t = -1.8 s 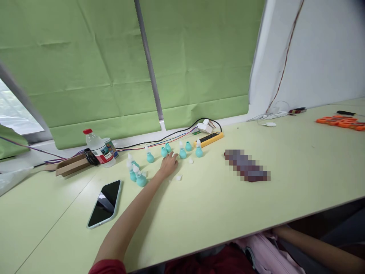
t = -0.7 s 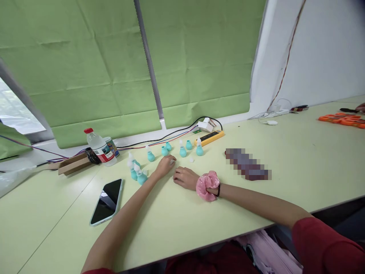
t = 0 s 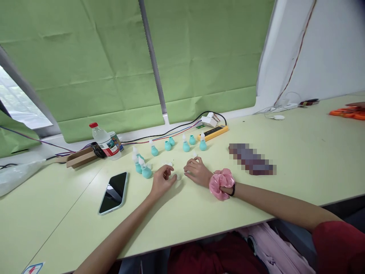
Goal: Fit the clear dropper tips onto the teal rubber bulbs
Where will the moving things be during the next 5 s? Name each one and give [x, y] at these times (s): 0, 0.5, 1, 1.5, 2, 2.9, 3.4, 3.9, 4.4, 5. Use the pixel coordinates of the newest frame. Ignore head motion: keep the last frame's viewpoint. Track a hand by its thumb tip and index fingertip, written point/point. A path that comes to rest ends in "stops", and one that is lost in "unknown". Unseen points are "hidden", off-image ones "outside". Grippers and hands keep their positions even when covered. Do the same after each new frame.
left hand: [177, 176]/[176, 173] [185, 184]/[183, 177] [184, 184]/[185, 179] [184, 183]/[185, 179] [184, 182]/[185, 180] [183, 180]/[184, 180] [183, 180]/[183, 175] [182, 182]/[183, 179] stops
right hand: [185, 172]/[185, 173] [189, 177]/[188, 178] [186, 181]/[183, 180] [186, 181]/[182, 179] [185, 180]/[182, 180] [186, 179]/[183, 179] [187, 182]/[182, 179] [187, 182]/[183, 178] [187, 182]/[183, 179] [187, 182]/[183, 174]

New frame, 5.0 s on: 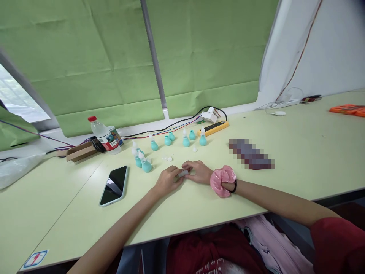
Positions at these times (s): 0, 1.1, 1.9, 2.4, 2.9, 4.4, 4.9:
teal rubber bulb: [168, 142] [175, 155] [176, 175] [177, 178] [180, 182] [169, 181] [178, 187]
clear dropper tip: [184, 174] [190, 169] [186, 170] [187, 175] [189, 179] [182, 178] [180, 170]
left hand: [182, 177]/[183, 174] [176, 156]/[174, 149] [186, 176]/[185, 172] [185, 180]/[184, 179] [189, 183]/[189, 179] [178, 182]/[182, 181] [192, 181]/[192, 181]
right hand: [186, 176]/[182, 169] [189, 172]/[185, 169] [188, 174]/[185, 167] [187, 179]/[184, 177] [189, 180]/[182, 169] [189, 180]/[184, 180] [181, 169]/[180, 174]

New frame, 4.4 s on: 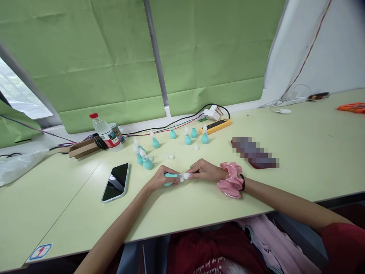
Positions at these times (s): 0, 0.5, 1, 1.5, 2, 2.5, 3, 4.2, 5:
teal rubber bulb: [171, 179] [180, 186] [180, 157] [176, 144] stops
clear dropper tip: [184, 177] [182, 169] [174, 150] [174, 137] stops
clear dropper tip: [171, 156] [171, 156] [171, 156] [171, 156] [177, 163] [185, 172] [184, 167] stops
left hand: [180, 181]/[184, 179] [194, 180]/[194, 179] [180, 150]/[178, 152] [179, 141]/[173, 142] [182, 162]/[183, 157] [189, 174]/[192, 166] [176, 156]/[173, 149] [175, 166]/[169, 155] [183, 160]/[186, 152]
right hand: [190, 179]/[185, 178] [183, 167]/[182, 172] [190, 153]/[186, 145] [190, 157]/[189, 159] [190, 162]/[186, 154] [188, 166]/[182, 157] [183, 176]/[178, 164] [182, 173]/[179, 161] [187, 160]/[185, 150]

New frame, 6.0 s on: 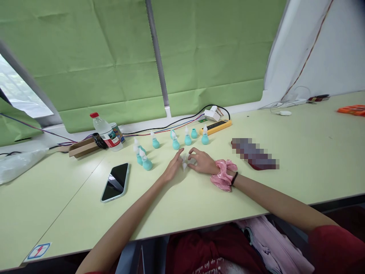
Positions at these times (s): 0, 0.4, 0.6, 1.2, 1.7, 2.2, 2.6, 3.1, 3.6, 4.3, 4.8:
left hand: [182, 158]/[183, 149] [177, 164]/[181, 164] [179, 167]/[182, 166] [182, 162]/[182, 158] [183, 161]/[186, 156] [184, 161]/[188, 156] [184, 161]/[189, 155] [184, 167]/[189, 154] [184, 161]/[179, 145] [183, 164]/[186, 156] [177, 155]/[176, 146]
right hand: [189, 164]/[189, 161] [188, 156]/[190, 157] [188, 156]/[189, 157] [186, 167]/[183, 157] [186, 164]/[184, 158] [187, 162]/[184, 160] [188, 159]/[185, 159] [190, 158]/[187, 158] [188, 163]/[182, 155] [190, 155]/[188, 148] [190, 157]/[190, 151]

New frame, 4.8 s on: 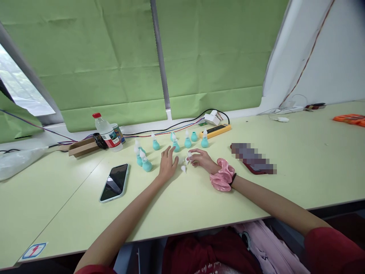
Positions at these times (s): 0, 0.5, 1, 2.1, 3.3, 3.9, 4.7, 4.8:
teal rubber bulb: [173, 137] [173, 137] hidden [180, 175] [174, 179] [175, 176] [172, 171] [172, 172]
clear dropper tip: [189, 157] [189, 157] [188, 156] [190, 158] [184, 175] [184, 172] [181, 169] [181, 169]
left hand: [177, 157]/[177, 148] [170, 131]/[172, 127] [175, 134]/[174, 132] [179, 173]/[183, 164] [183, 182]/[183, 173] [184, 179]/[180, 169] [179, 173]/[178, 170] [179, 174]/[179, 169]
right hand: [190, 159]/[190, 153] [190, 158]/[190, 153] [190, 158]/[190, 154] [189, 161]/[189, 156] [184, 180]/[182, 174] [181, 170]/[185, 178] [194, 163]/[187, 164] [194, 163]/[189, 165]

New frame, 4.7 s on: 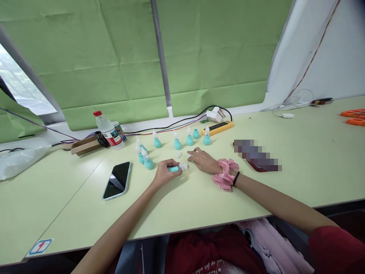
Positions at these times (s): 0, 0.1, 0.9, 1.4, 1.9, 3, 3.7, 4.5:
teal rubber bulb: [173, 169] [174, 170] [172, 174] [173, 171] [174, 167] [210, 151] stops
clear dropper tip: [183, 167] [183, 167] [183, 168] [184, 169] [184, 162] [211, 141] stops
clear dropper tip: [185, 167] [185, 167] [185, 167] [185, 167] [185, 167] [185, 167] [189, 173] [191, 173]
left hand: [181, 171]/[180, 167] [181, 171]/[181, 167] [183, 173]/[182, 168] [184, 174]/[183, 168] [185, 168]/[183, 163] [175, 163]/[180, 159] [188, 175]/[190, 173] [189, 176]/[190, 173]
right hand: [196, 161]/[188, 162] [195, 160]/[191, 162] [190, 169]/[185, 167] [189, 169]/[184, 168] [188, 161]/[186, 162] [188, 164]/[183, 163] [193, 168]/[191, 168] [192, 169]/[191, 171]

